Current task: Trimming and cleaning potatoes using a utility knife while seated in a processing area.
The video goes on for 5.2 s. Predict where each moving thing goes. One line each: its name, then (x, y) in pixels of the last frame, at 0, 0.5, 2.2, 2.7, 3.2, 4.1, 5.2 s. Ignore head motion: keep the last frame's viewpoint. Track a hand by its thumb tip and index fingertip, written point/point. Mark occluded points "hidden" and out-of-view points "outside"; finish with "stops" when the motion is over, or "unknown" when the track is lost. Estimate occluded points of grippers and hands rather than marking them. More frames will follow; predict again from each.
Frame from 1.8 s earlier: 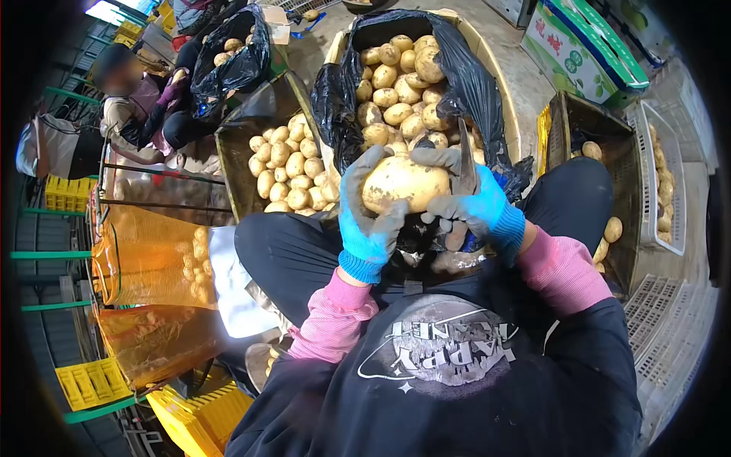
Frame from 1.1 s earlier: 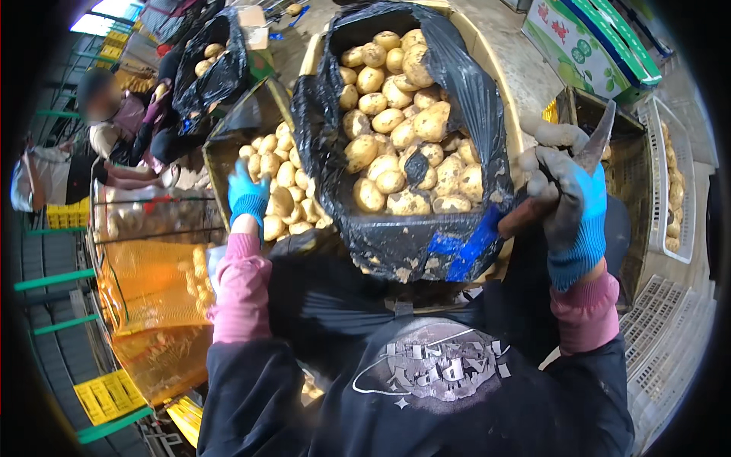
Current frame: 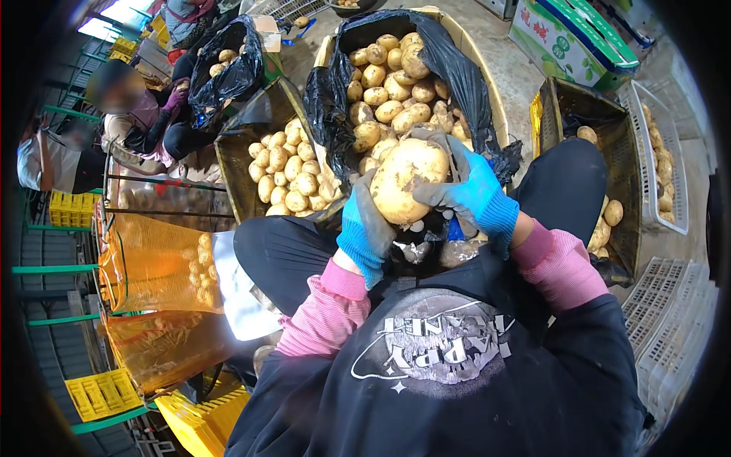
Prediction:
utility knife with wooden handle: (453, 171) (473, 170) (432, 145) (426, 171) (440, 201) (453, 171) (449, 187)
large potato with dirt patches: (409, 181) (416, 184) (389, 163) (388, 169) (403, 159) (416, 184) (411, 188)
left hand: (397, 183)/(391, 166) (429, 210)/(416, 171) (370, 161)/(375, 130) (356, 155)/(387, 141) (409, 196)/(376, 151) (439, 211)/(400, 149) (427, 207)/(407, 154)
right hand: (416, 184)/(415, 132) (450, 138)/(439, 139) (441, 153)/(428, 126) (441, 184)/(433, 150) (453, 194)/(445, 172) (453, 187)/(452, 156) (453, 193)/(449, 178)

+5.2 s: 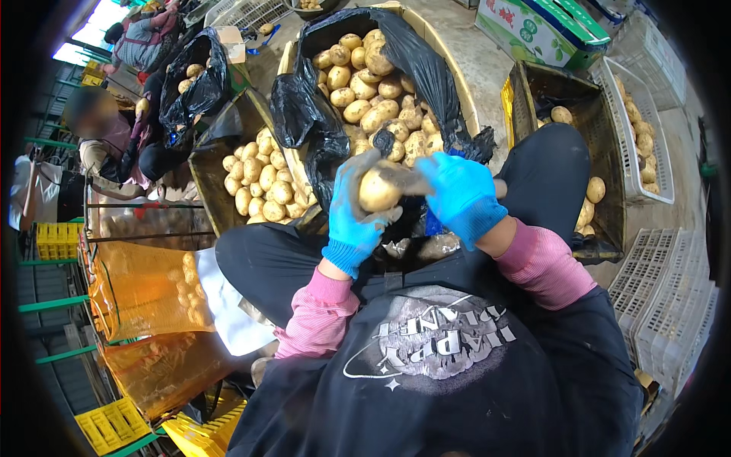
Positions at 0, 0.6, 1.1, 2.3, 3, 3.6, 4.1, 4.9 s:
utility knife with wooden handle: (420, 183) (416, 161) (425, 169) (450, 149) (422, 176) (460, 151) (620, 128) (506, 136)
large potato with dirt patches: (380, 189) (372, 177) (368, 183) (387, 170) (376, 175) (401, 169) (633, 79) hidden
oblong dirt-speckled potato: hidden hidden hidden hidden hidden hidden (347, 89) (395, 104)
left hand: (400, 205)/(374, 154) (398, 205)/(363, 147) (399, 207)/(358, 154) (368, 190)/(372, 162) (389, 194)/(352, 161) (414, 203)/(367, 138) (359, 99)/(353, 91) (381, 86)/(385, 73)
right hand: (425, 189)/(420, 173) (421, 180)/(418, 161) (411, 174)/(410, 163) (420, 145)/(414, 129) (425, 187)/(421, 165) (412, 193)/(408, 126) (631, 109)/(625, 95) (481, 78)/(459, 71)

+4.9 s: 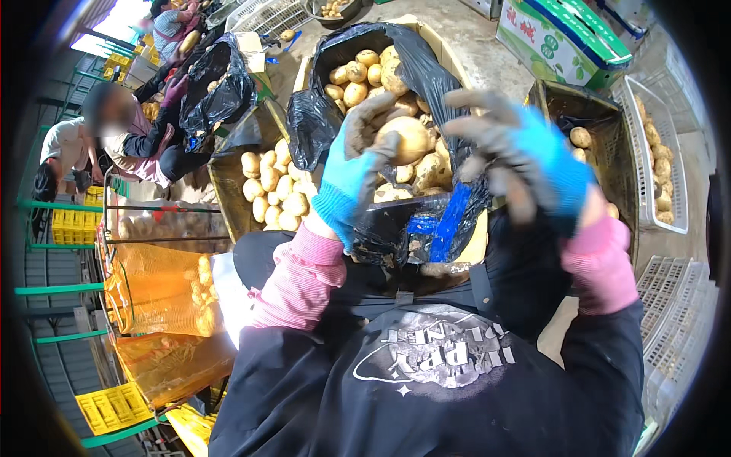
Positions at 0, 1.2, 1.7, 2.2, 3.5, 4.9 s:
utility knife with wooden handle: (512, 183) (398, 204) hidden hidden (424, 144) (401, 187)
oblong dirt-speckled potato: (403, 139) (291, 226) (269, 382) hidden hidden hidden
small yellow potato: hidden (353, 174) (280, 376) hidden hidden hidden
large round yellow potato: hidden hidden hidden hidden (364, 164) (365, 203)
left hand: (388, 122)/(395, 104) (313, 259)/(281, 193) (268, 400)/(265, 368) (307, 402)/(303, 396) (302, 176)/(354, 151) (324, 210)/(370, 194)
right hand: (489, 123)/(470, 107) (370, 160)/(344, 160) (265, 362)/(267, 348) (223, 203)/(221, 200) (414, 160)/(412, 131) (406, 204)/(389, 153)

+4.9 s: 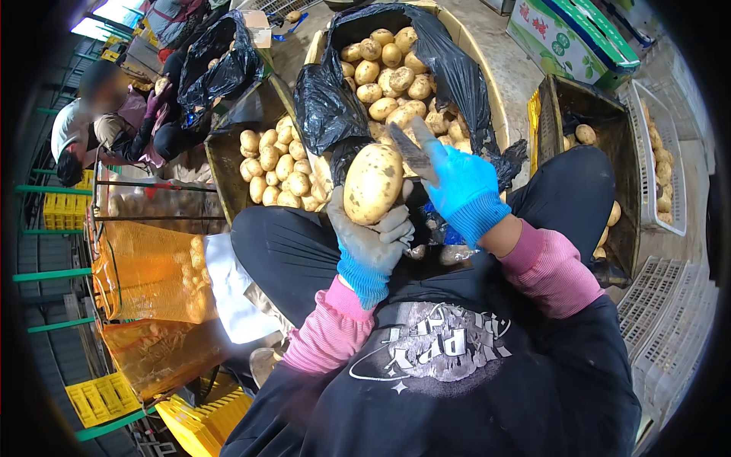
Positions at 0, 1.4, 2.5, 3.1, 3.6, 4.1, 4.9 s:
utility knife with wooden handle: (420, 162) (447, 204) (460, 181) (565, 111) (526, 132) (449, 175) (409, 198)
large round yellow potato: (372, 183) (396, 174) (407, 176) (293, 191) hidden hidden hidden
mud-caked potato: hidden hidden hidden (426, 112) (434, 116) (377, 204) (354, 202)
left hand: (337, 183)/(386, 168) (403, 220)/(354, 147) (417, 226)/(356, 135) (286, 160)/(264, 150) (425, 154)/(425, 117) (396, 222)/(371, 154) (395, 227)/(357, 180)
right hand: (424, 180)/(410, 125) (426, 186)/(406, 162) (441, 149)/(430, 142) (562, 74)/(542, 69) (516, 75)/(503, 76) (419, 207)/(403, 152) (418, 207)/(405, 173)

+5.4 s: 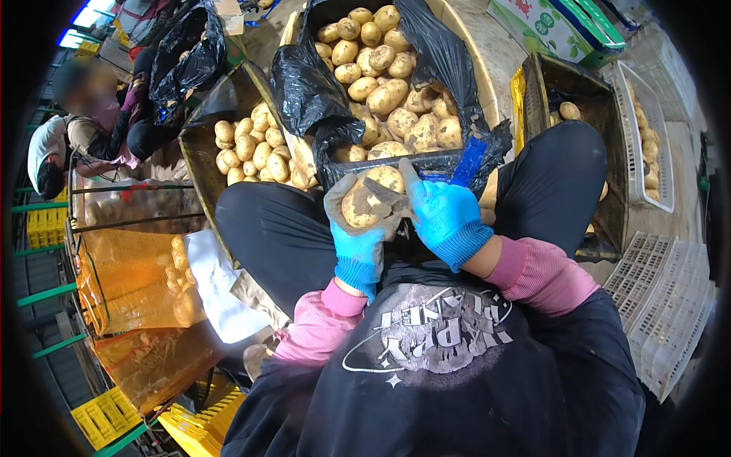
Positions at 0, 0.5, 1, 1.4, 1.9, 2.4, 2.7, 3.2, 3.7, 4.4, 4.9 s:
utility knife with wooden handle: (397, 199) (410, 189) (405, 190) (428, 163) (417, 191) (426, 210) (431, 205) (467, 205) (462, 205) (447, 206) (467, 176)
mud-caked potato: (372, 197) (376, 209) (375, 212) (362, 207) (372, 208) (372, 216) (376, 229) (378, 232) (384, 237) (386, 233) (342, 177)
left hand: (398, 216)/(347, 179) (406, 221)/(355, 187) (392, 217)/(361, 181) (397, 218)/(346, 177) (402, 229)/(359, 177) (398, 221)/(365, 185) (400, 219)/(371, 189) (394, 222)/(342, 162) (355, 210)/(361, 178) (338, 201)/(313, 159) (345, 196)/(317, 155)
right hand: (419, 207)/(407, 163) (421, 197)/(411, 161) (417, 207)/(403, 167) (421, 175)/(421, 150) (384, 205)/(391, 166) (388, 196)/(382, 186) (397, 207)/(385, 187) (420, 232)/(409, 170) (405, 241)/(406, 176) (414, 213)/(393, 189) (447, 161)/(438, 125)

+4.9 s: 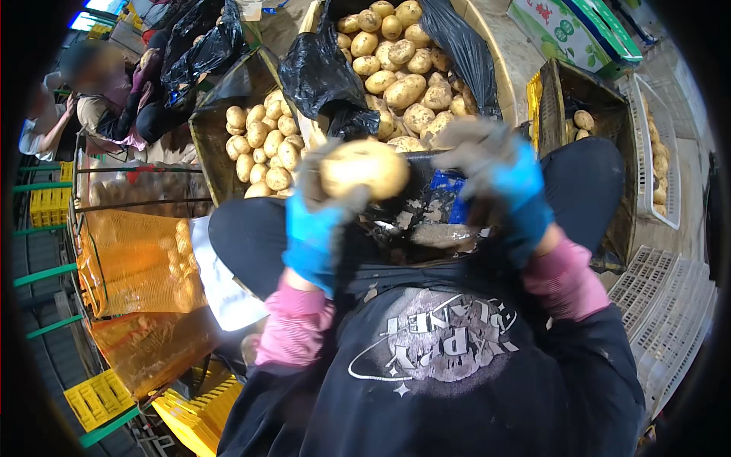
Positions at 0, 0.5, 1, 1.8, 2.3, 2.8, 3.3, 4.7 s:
utility knife with wooden handle: (485, 177) (567, 93) (508, 152) (490, 177) (476, 163) (488, 167) (485, 184) (506, 127)
large lightly speckled potato: hidden hidden (430, 106) (429, 188) (431, 180) (429, 180) (434, 178) hidden
left hand: (359, 190)/(332, 145) (378, 118)/(383, 100) (431, 127)/(419, 74) (387, 209)/(420, 163) (387, 160)/(436, 168) (399, 165)/(431, 167) (448, 218)/(386, 131) (249, 178)/(224, 172)
right hand: (466, 160)/(459, 123) (554, 61)/(532, 52) (483, 120)/(469, 97) (447, 197)/(440, 147) (446, 161)/(442, 133) (463, 142)/(449, 140) (459, 177)/(440, 145) (485, 91)/(474, 90)

